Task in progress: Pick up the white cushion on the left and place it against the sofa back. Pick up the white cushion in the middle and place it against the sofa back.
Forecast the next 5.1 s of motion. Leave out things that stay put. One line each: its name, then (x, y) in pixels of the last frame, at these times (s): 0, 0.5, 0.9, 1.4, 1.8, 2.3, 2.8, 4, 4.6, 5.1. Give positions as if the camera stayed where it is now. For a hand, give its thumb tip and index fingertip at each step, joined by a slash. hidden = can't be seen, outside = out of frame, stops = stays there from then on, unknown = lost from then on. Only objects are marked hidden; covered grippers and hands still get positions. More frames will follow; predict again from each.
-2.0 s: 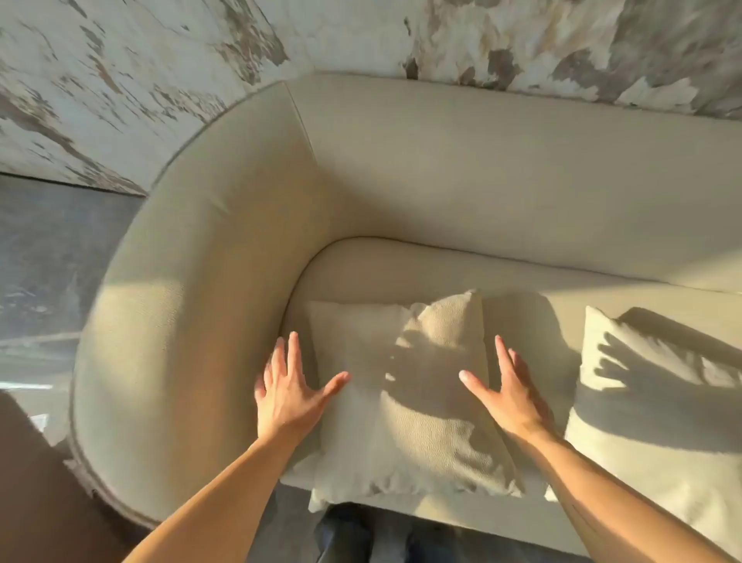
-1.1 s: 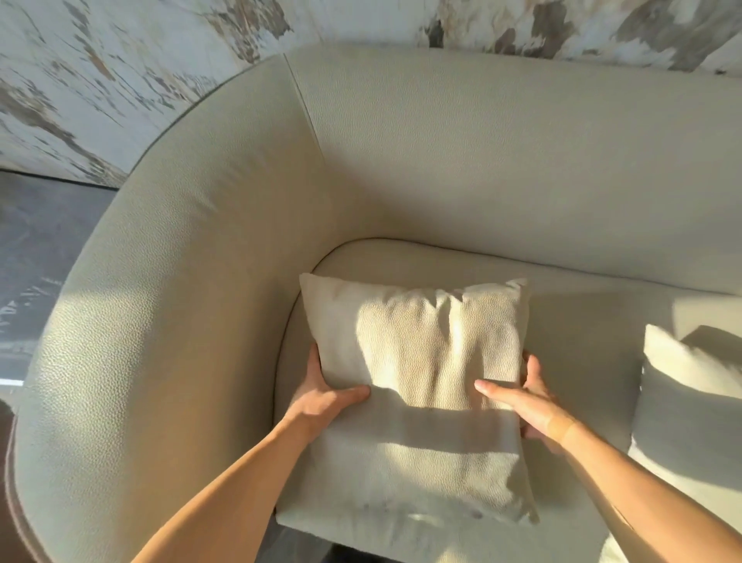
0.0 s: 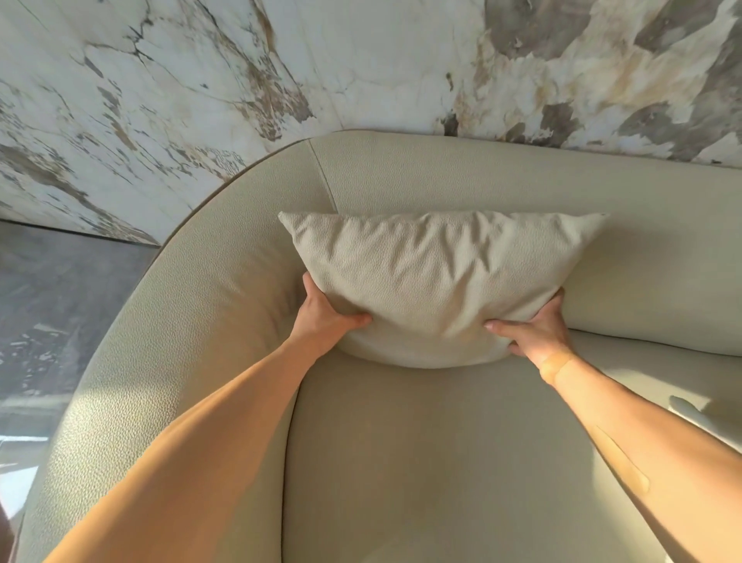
white cushion: (431, 290) (425, 293) (422, 292) (402, 285) stops
white cushion: (710, 424) (710, 424) (710, 424) (710, 424) (710, 424) (710, 424) (710, 424) outside outside outside
left hand: (372, 318)/(327, 280) (362, 306)/(317, 271) (366, 311)/(308, 264) (430, 354)/(371, 255) outside/(691, 329) outside outside/(718, 461) outside/(699, 390) outside/(667, 328) (717, 353)/(642, 311)
right hand: (479, 324)/(528, 287) (474, 320)/(517, 291) (488, 326)/(544, 286) (589, 383)/(652, 304) outside outside outside outside outside outside

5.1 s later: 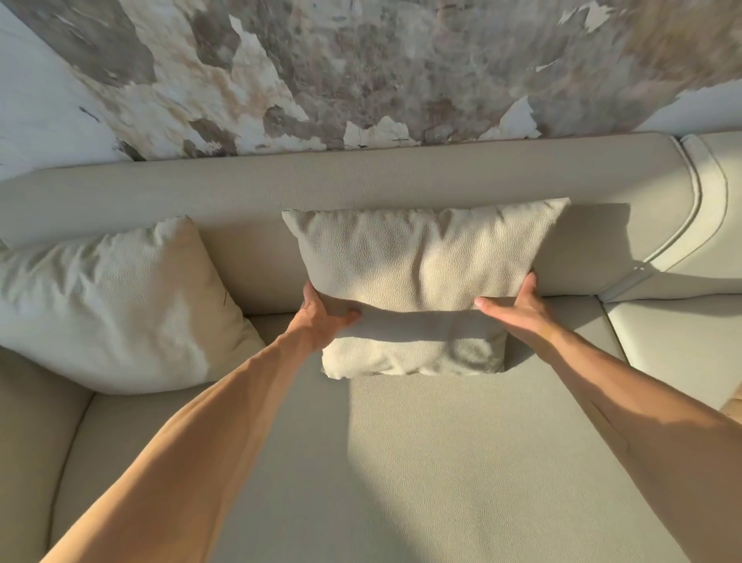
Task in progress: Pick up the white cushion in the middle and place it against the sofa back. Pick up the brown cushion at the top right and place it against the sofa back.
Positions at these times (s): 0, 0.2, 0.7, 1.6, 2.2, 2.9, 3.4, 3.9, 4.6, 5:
white cushion: (417, 293) (416, 295) (435, 289) stops
left hand: (358, 309)/(316, 286) (354, 305)/(311, 276) (390, 293)/(331, 172) unknown
right hand: (472, 301)/(523, 274) (464, 303)/(524, 270) (655, 338)/(714, 218) unknown

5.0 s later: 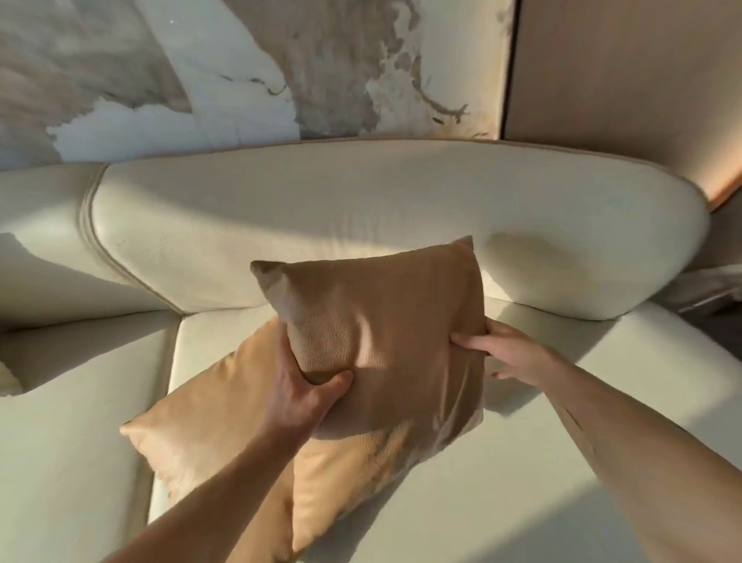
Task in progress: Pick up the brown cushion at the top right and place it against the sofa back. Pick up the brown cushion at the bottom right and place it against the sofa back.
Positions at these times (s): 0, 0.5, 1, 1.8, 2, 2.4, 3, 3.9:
brown cushion: (380, 366) (496, 292) (507, 296) (514, 293) stops
brown cushion: (220, 430) (220, 430) (220, 430) (220, 430) (220, 430) (220, 430) (187, 438) (127, 281)
left hand: (362, 375)/(317, 316) (470, 316)/(440, 282) (473, 310)/(456, 265) (397, 312)/(350, 269) (309, 342)/(263, 304) (175, 427)/(129, 405) (180, 435)/(152, 429) (154, 311)/(111, 266)
right hand: (455, 336)/(463, 321) (601, 322)/(604, 322) (591, 323)/(593, 326) (498, 322)/(540, 290) (417, 334)/(447, 294) (279, 375)/(307, 333) (271, 379)/(312, 334) (290, 287)/(334, 263)

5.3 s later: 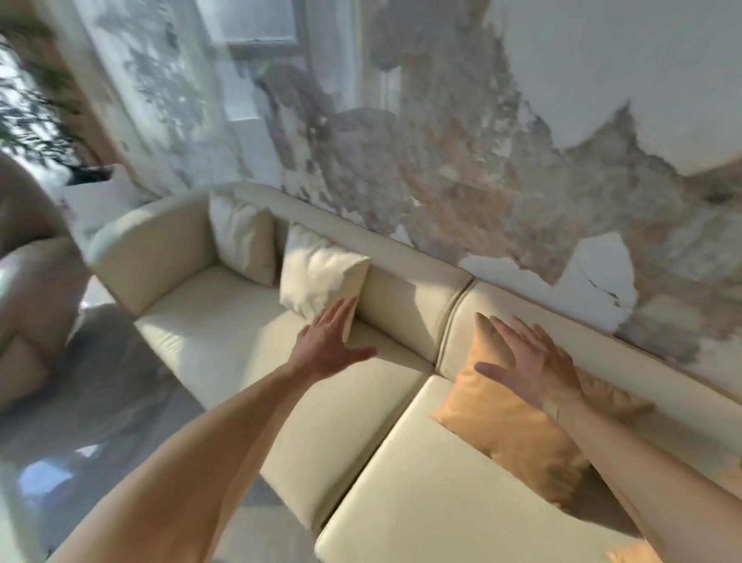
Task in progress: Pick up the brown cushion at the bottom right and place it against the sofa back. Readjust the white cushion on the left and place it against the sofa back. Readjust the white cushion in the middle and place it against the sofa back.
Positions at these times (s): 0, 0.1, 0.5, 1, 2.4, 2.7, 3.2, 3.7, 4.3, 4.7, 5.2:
left hand: (377, 349)/(353, 291) (344, 350)/(317, 290) (183, 341)/(144, 291) (30, 301)/(0, 261) (154, 193)/(156, 175) (171, 199)/(177, 185) (214, 239)/(217, 228) (220, 233)/(228, 225) (221, 230)/(223, 221) (212, 223)/(213, 214) (228, 234)/(235, 215)
right hand: (476, 361)/(494, 313) (447, 355)/(465, 307) (293, 327)/(310, 276) (146, 278)/(169, 239) (214, 203)/(242, 191) (206, 209)/(242, 208) (240, 249)/(272, 249) (239, 242)/(267, 247) (249, 247)/(276, 246) (237, 242)/(265, 230) (258, 257)/(285, 243)

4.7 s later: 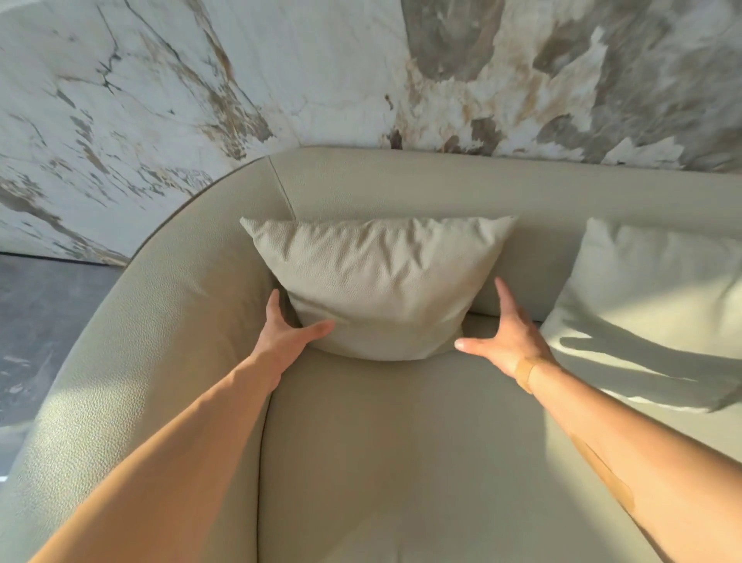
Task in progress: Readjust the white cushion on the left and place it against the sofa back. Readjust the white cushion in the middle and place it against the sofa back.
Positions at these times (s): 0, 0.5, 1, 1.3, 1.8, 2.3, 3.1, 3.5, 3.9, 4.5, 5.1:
white cushion: (649, 313) (649, 313) (649, 313) (649, 313) (643, 312) (698, 310) (712, 312) (735, 316) (736, 319) (721, 318) outside
left hand: (336, 323)/(280, 286) (503, 357)/(438, 280) (668, 374)/(588, 296) (650, 359)/(574, 293) (645, 344)/(575, 291) (702, 348)/(626, 302) (709, 349)/(630, 302) (718, 360)/(640, 306) (710, 352)/(641, 295) (696, 352)/(629, 302) (692, 353)/(630, 296)
right hand: (461, 343)/(506, 277) (646, 381)/(693, 307) outside outside outside outside outside outside outside outside outside

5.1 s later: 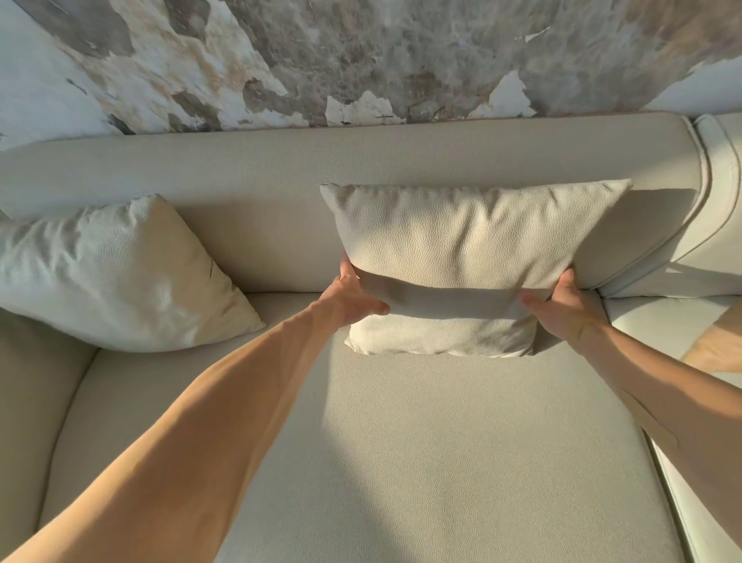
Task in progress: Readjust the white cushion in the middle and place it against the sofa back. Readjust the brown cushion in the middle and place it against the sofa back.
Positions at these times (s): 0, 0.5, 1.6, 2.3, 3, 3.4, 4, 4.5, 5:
brown cushion: (719, 345) (719, 345) (719, 345) (719, 345) (719, 345) (719, 345) outside outside outside
left hand: (385, 310)/(349, 259) (342, 304)/(309, 215) outside/(659, 182) unknown
right hand: (517, 289)/(555, 276) (497, 282)/(555, 234) unknown

